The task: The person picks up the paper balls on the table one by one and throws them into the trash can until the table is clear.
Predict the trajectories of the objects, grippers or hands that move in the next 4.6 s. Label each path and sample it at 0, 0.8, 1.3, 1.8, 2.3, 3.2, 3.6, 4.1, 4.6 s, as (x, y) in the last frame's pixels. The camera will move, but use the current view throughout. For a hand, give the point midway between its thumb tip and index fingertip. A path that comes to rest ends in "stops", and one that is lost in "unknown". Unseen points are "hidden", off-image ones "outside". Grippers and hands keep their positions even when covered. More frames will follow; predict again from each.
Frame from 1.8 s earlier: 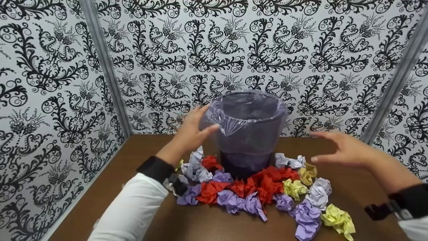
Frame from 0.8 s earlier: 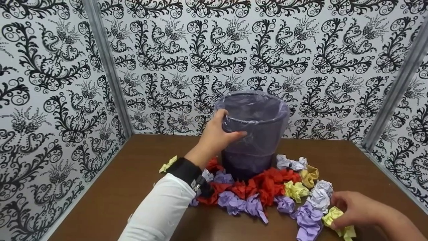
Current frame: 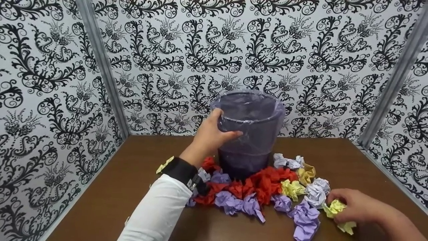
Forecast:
yellow crumpled paper ball: (338, 214) (346, 173) (334, 122) (299, 95) (270, 96) (250, 108) (248, 130) (246, 157) (246, 157)
right hand: (335, 215) (340, 175) (331, 126) (296, 98) (266, 99) (249, 113) (251, 109) (271, 108) (311, 147)

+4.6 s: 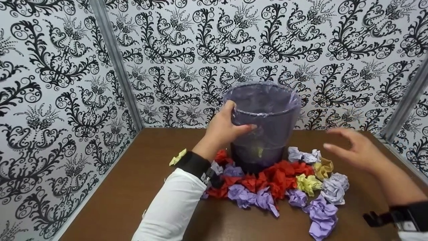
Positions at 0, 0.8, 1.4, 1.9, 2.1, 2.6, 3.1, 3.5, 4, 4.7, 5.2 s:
small white crumpled paper ball: (340, 180) (340, 180) (339, 180) (342, 177) (348, 170) (349, 148) (325, 112) (288, 91) (264, 100) hidden hidden
right hand: (329, 141) (335, 174) (337, 179) (342, 176) (351, 170) (355, 151) (332, 113) (292, 92) (265, 100) (265, 101) (294, 112)

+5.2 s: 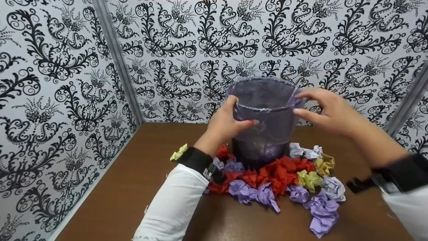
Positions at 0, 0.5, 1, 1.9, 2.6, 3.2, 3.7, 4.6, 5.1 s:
white crumpled paper ball: (333, 189) (333, 189) (333, 189) (337, 187) (349, 174) (358, 152) (346, 93) (274, 66) (263, 94)
right hand: (297, 107) (329, 163) (329, 182) (330, 190) (342, 176) (351, 154) (340, 98) (268, 71) (260, 100)

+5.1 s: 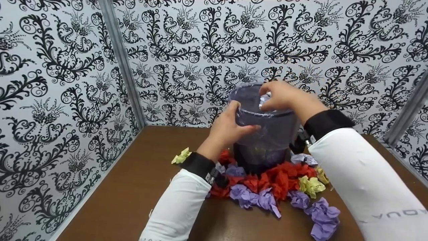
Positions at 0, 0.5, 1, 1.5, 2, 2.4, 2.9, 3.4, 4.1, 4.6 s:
mustard and white crumpled paper: (322, 175) (322, 175) (322, 175) (322, 175) (322, 175) (328, 170) (335, 170) (341, 165) (346, 136) (331, 91)
right hand: (262, 105) (264, 103) (302, 94) (325, 135) (320, 168) (324, 172) (331, 171) (339, 164) (347, 138) (330, 94)

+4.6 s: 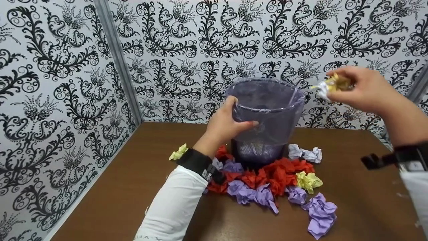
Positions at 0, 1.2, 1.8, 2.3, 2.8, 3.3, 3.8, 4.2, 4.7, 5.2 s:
mustard and white crumpled paper: (330, 86) (258, 91) hidden hidden hidden hidden hidden hidden hidden hidden
white crumpled paper ball: (312, 155) (312, 155) (312, 155) (312, 155) (312, 155) (314, 157) (324, 136) (320, 96) (289, 82) (264, 97)
right hand: (329, 89) (257, 95) (271, 87) (315, 108) (308, 152) (315, 158) (323, 136) (318, 97) (287, 82) (265, 97)

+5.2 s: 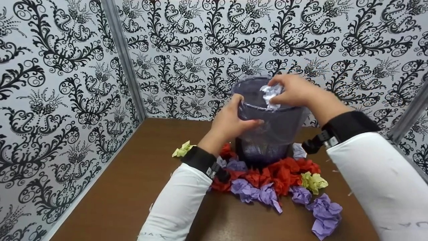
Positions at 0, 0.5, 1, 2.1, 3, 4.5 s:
white crumpled paper ball: (299, 151) (299, 151) (299, 151) (299, 151) (324, 135) (278, 94)
right hand: (271, 96) (271, 94) (318, 83) (294, 152) (322, 131) (275, 91)

